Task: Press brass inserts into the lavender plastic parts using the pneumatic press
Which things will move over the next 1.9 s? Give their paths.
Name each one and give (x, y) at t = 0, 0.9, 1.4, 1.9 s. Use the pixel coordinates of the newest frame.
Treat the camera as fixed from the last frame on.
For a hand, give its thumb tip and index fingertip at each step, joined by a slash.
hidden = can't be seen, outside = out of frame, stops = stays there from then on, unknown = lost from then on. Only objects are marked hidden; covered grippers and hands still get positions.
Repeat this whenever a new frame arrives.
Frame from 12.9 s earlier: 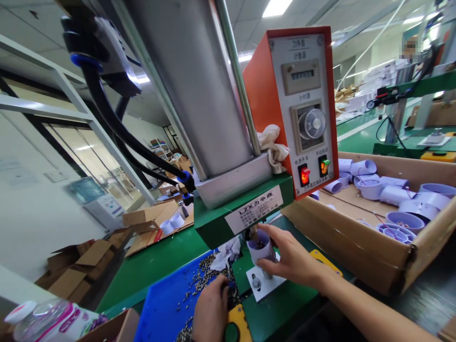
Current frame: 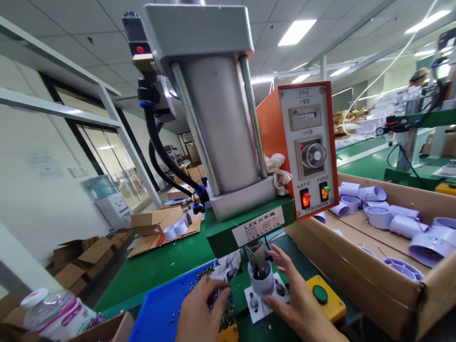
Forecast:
left hand: (229, 283)/(232, 286) (259, 273)/(258, 270) unknown
right hand: (275, 294)/(276, 251) (260, 293)/(254, 255) (310, 297)/(303, 283) (325, 314)/(320, 301)

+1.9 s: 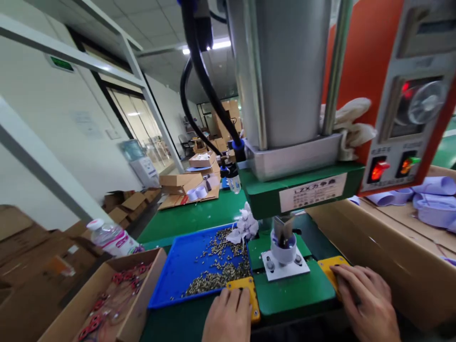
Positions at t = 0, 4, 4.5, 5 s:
right hand: (337, 282)/(332, 270) (275, 255)/(273, 221) (327, 262)/(321, 253) (290, 260)/(296, 227)

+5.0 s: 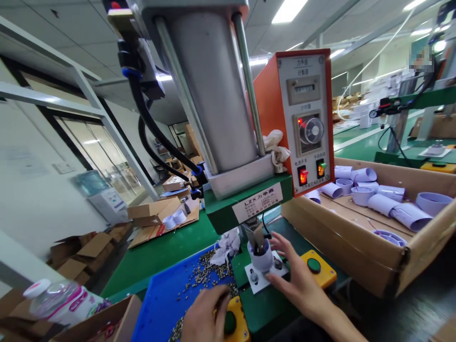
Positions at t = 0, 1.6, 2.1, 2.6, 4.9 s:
lavender plastic cup-shaped part: (261, 256) (261, 256) (261, 256) (261, 256) (329, 189)
right hand: (271, 272)/(273, 237) (314, 279)/(310, 268) (314, 277)/(311, 270) (273, 261)/(275, 228) (327, 197)/(319, 184)

